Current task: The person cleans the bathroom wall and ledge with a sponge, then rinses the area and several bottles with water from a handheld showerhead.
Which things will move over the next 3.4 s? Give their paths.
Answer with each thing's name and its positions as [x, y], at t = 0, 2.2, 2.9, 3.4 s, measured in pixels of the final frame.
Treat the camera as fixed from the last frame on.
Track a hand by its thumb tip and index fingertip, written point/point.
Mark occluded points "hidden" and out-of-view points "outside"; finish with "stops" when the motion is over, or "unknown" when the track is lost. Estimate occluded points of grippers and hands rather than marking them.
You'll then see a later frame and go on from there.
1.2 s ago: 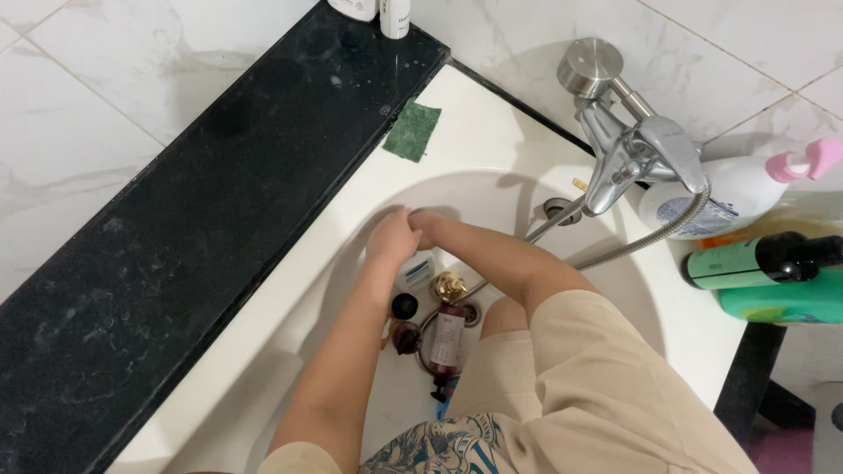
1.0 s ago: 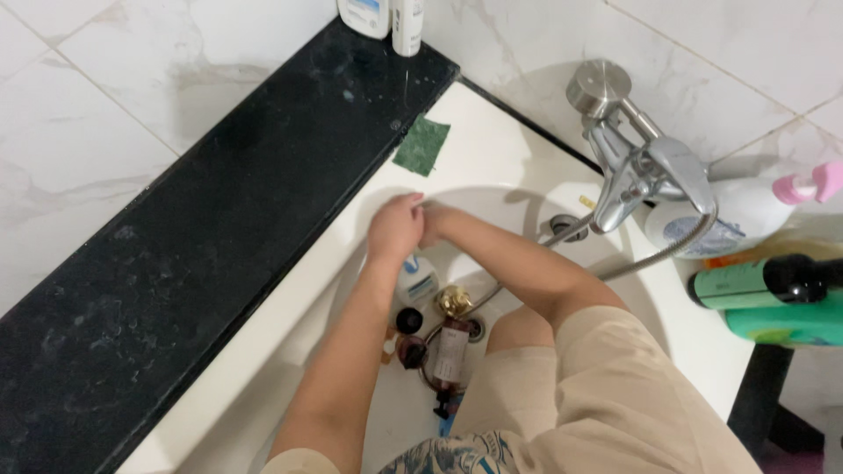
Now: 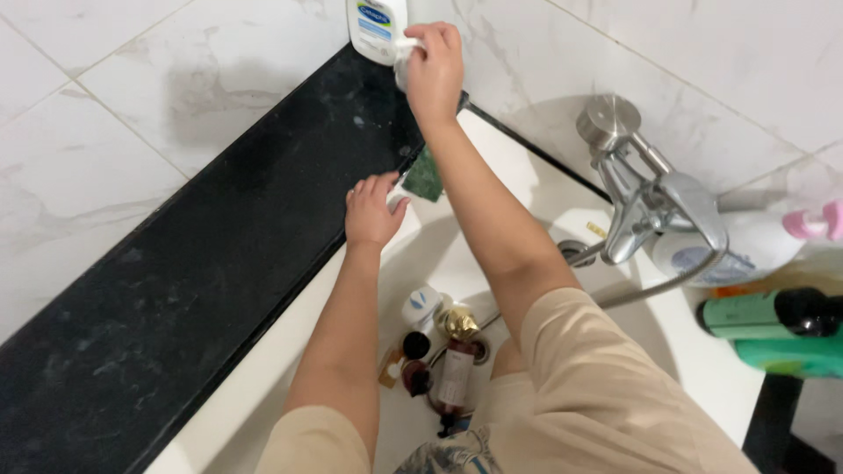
slim white bottle: [403, 68] [458, 293] stops
large white Cetaphil pump bottle: [375, 26] [364, 15] [439, 256] [390, 316]
left hand: [410, 204]/[398, 177] [426, 237]/[413, 189] [451, 289]/[389, 251] [390, 332]/[372, 302]
right hand: [427, 47]/[422, 30] [374, 12]/outside [447, 211]/[439, 200] [388, 311]/[375, 305]

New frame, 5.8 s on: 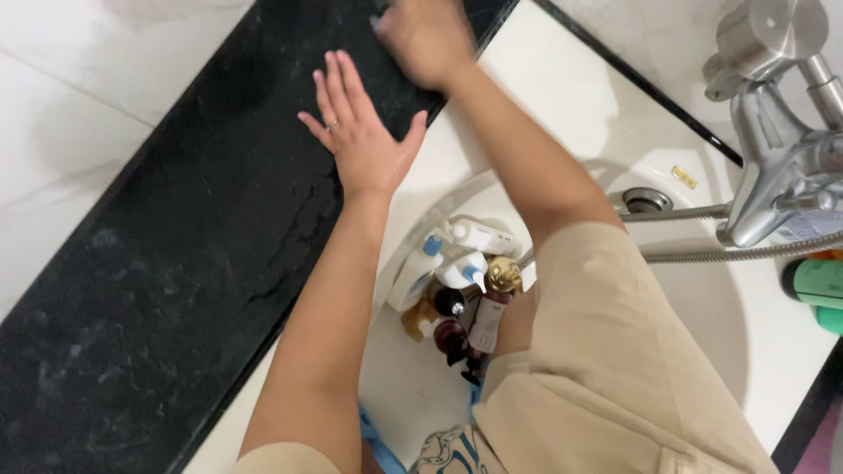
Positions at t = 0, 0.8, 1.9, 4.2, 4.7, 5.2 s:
left hand: [425, 121]/[345, 57] [407, 140]/[323, 63] [406, 144]/[334, 75] [406, 153]/[345, 82] [255, 246]/[200, 216] [253, 234]/[210, 203]

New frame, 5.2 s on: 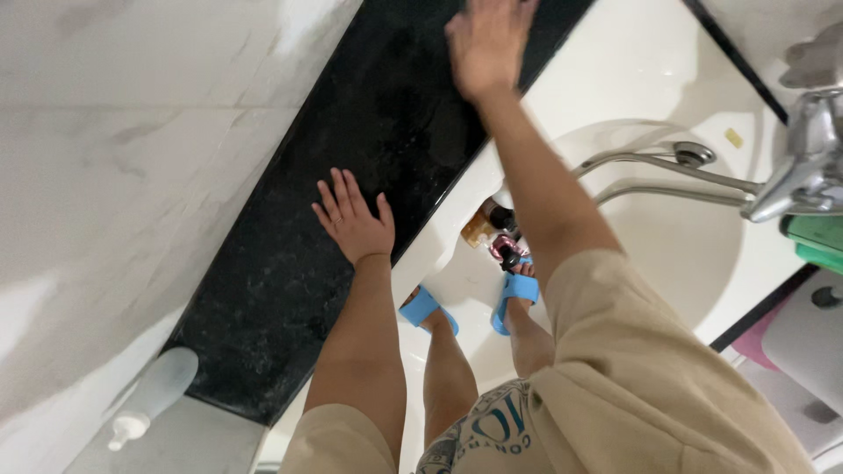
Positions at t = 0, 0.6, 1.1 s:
left hand: [378, 193]/[344, 170] [374, 189]/[340, 167] [491, 129]/[462, 106]
right hand: [454, 24]/outside [445, 103]/[444, 79] unknown

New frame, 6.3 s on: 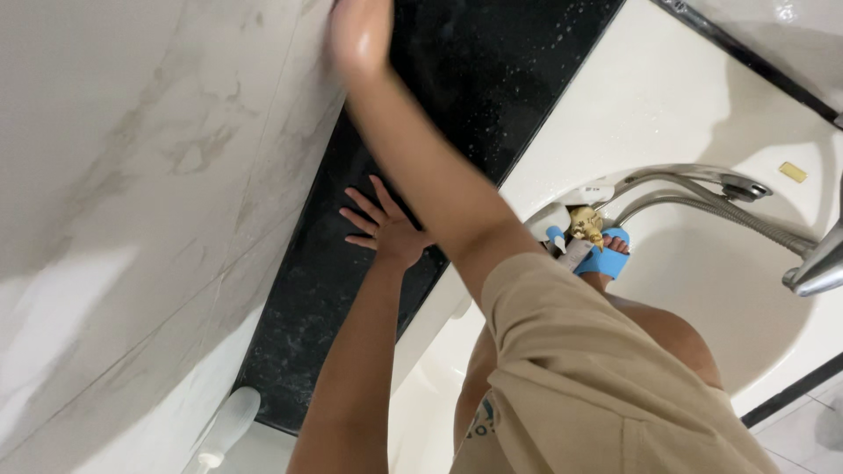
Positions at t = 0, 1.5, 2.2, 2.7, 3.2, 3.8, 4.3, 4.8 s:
green scouring sponge: hidden [362, 162] [287, 161] [274, 214] [247, 268] [272, 192] [229, 161] [135, 92]
left hand: [451, 229]/[369, 179] [380, 167]/[360, 155] [318, 193]/[325, 150] [299, 219]/[311, 179] [266, 258]/[281, 216] [290, 182]/[293, 147] unknown
right hand: outside [434, 139]/[432, 134] [432, 169]/[436, 134] [426, 166]/[429, 131] [429, 172]/[432, 137] [430, 171]/[434, 134] [430, 176]/[433, 141] [437, 174]/[434, 135]

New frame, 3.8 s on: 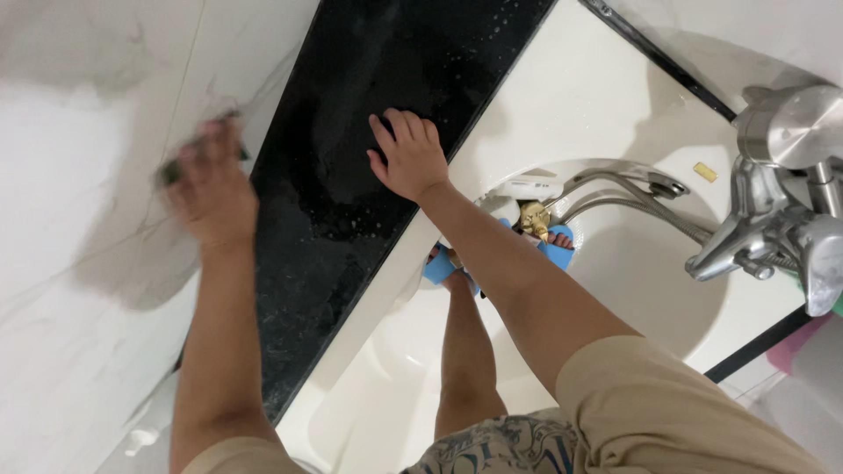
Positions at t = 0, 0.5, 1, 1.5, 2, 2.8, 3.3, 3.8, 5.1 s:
green scouring sponge: [198, 155] [137, 112] [4, 17] outside hidden hidden hidden hidden hidden
right hand: [372, 150]/[374, 113] [372, 155]/[374, 120] [379, 154]/[377, 115] outside unknown

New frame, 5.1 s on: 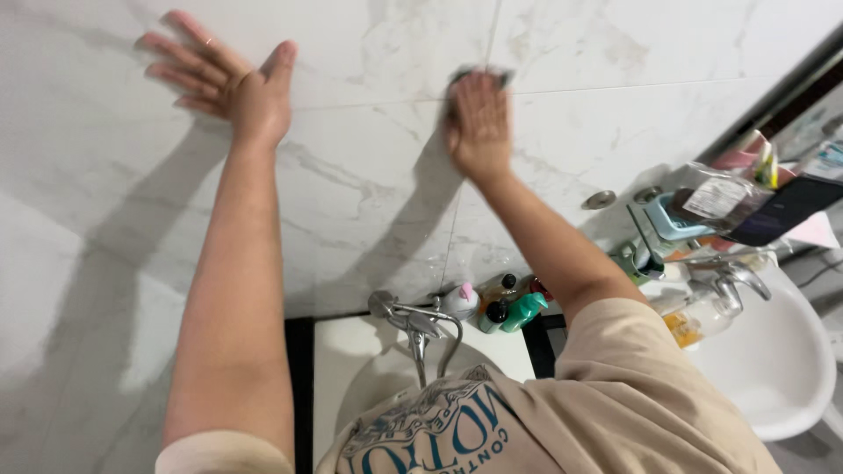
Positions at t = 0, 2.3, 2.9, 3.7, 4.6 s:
green scouring sponge: [479, 83] hidden outside outside outside
left hand: [285, 63]/[175, 22] [387, 122]/[334, 55] [288, 116]/[220, 68] [336, 34]/[243, 30] outside

